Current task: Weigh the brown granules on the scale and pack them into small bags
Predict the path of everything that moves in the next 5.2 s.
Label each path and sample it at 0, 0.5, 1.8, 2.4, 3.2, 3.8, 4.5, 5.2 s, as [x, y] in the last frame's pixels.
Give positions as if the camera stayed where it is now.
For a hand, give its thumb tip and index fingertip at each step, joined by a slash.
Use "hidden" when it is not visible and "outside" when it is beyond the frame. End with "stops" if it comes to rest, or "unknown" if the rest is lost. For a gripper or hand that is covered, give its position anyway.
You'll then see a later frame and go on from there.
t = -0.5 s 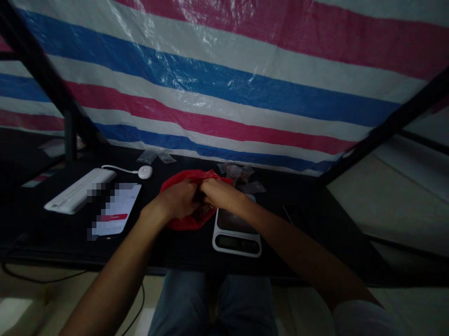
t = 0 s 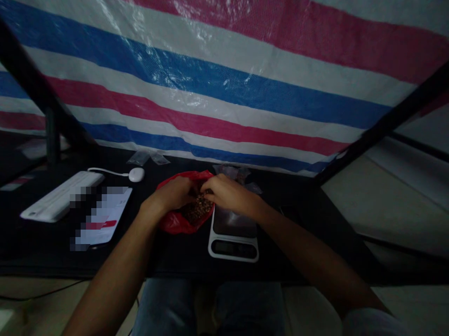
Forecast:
right hand: [208, 195]/[202, 199] [239, 209]/[234, 212] [206, 196]/[204, 198] [210, 193]/[206, 197] [239, 211]/[233, 213] [240, 213]/[233, 212] [247, 220]/[246, 224] [243, 209]/[240, 208]

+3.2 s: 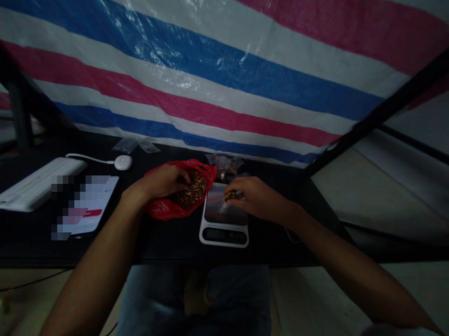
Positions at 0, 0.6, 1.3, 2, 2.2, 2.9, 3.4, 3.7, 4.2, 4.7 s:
left hand: [185, 186]/[190, 187] [185, 186]/[191, 186] [200, 191]/[206, 191] [205, 193]/[208, 191] [216, 198]/[217, 194] [216, 193]/[223, 196] [231, 198]/[236, 199] [232, 199]/[239, 194] [215, 182]/[218, 184] [190, 193]/[195, 193]
right hand: [231, 200]/[224, 202] [231, 201]/[225, 201] [238, 208]/[237, 212] [234, 198]/[232, 197] [231, 196]/[228, 197] [236, 189]/[233, 190] [234, 204]/[232, 202] [237, 201]/[236, 199] [238, 204]/[235, 201] [236, 210]/[234, 212]

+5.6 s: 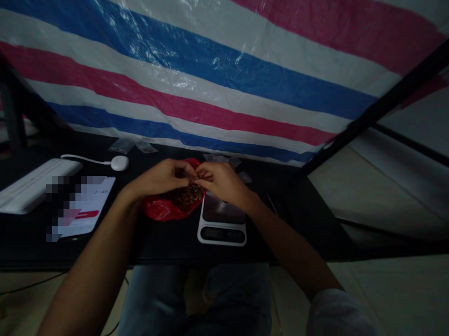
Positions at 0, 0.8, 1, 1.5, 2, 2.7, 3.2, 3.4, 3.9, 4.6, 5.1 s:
small clear zip bag: hidden hidden hidden hidden hidden [211, 159] [211, 159] [211, 159] [211, 159] [220, 160] [214, 170]
left hand: [194, 182]/[198, 180] [225, 198]/[230, 193] [227, 198]/[231, 192] [229, 200]/[233, 191] [229, 194]/[231, 188] [209, 196]/[211, 200] [217, 190]/[220, 191] [222, 191]/[227, 191] [219, 178]/[226, 178] [222, 162]/[217, 159] [214, 177]/[220, 167]
right hand: [195, 182]/[193, 180] [232, 196]/[226, 195] [232, 196]/[225, 198] [233, 196]/[228, 192] [237, 192]/[232, 192] [244, 204]/[240, 205] [242, 206]/[239, 208] [242, 206]/[239, 208] [244, 205]/[241, 207] [248, 204]/[244, 206] [241, 210]/[240, 205]

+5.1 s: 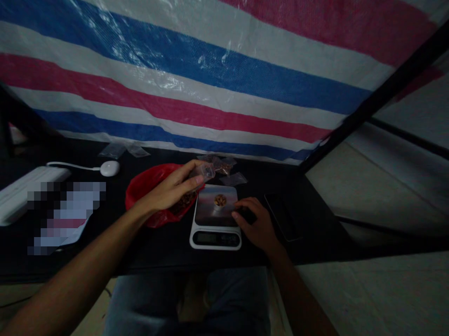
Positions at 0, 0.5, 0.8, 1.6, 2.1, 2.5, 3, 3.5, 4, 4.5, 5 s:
small clear plastic cup: [219, 204] [219, 205] [225, 197] [213, 181] [219, 201] [211, 205] stops
small clear zip bag: [203, 173] [203, 201] [204, 199] [203, 190] [197, 190] [202, 191] [205, 183] [204, 186] [198, 180] [214, 161] [208, 164]
left hand: [203, 179]/[210, 169] [208, 212]/[210, 198] [211, 209]/[210, 194] [215, 200]/[215, 189] [195, 174]/[211, 170] [213, 195]/[218, 173] [202, 174]/[204, 177] [203, 177]/[203, 177] [192, 168]/[194, 170] [179, 198]/[191, 184] [159, 173]/[153, 175]
right hand: [234, 212]/[234, 208] [220, 211]/[221, 199] [226, 203]/[224, 190] [212, 191]/[198, 181] [221, 211]/[218, 197] [213, 186]/[213, 190] [216, 180]/[217, 182] [206, 177]/[206, 180] [212, 173]/[214, 178] [221, 155]/[221, 150] [174, 200]/[169, 192]

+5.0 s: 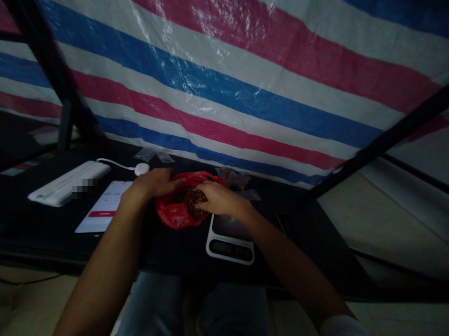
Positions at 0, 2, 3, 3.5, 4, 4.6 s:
left hand: [186, 179]/[179, 180] [198, 204]/[205, 197] unknown

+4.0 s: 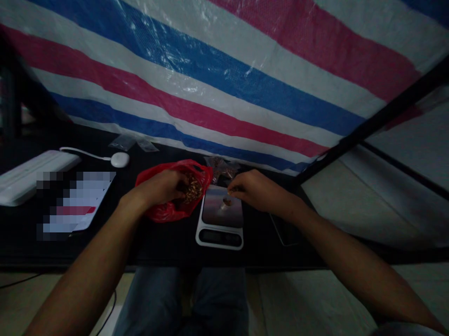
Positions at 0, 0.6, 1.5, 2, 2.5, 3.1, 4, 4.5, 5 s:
left hand: [182, 194]/[189, 189] [184, 189]/[189, 190] [188, 188]/[194, 189] [189, 188]/[194, 190] [207, 188]/[209, 189] [233, 200]/[236, 205] [233, 202]/[242, 195] [230, 188]/[235, 184] [214, 171]/[216, 171]
right hand: [232, 194]/[227, 197] [230, 202]/[223, 203] [209, 205]/[211, 208] [212, 212]/[214, 219] [230, 200]/[227, 205] [246, 195]/[242, 198] [234, 203]/[230, 200] [235, 203]/[232, 201] [243, 165]/[241, 165]

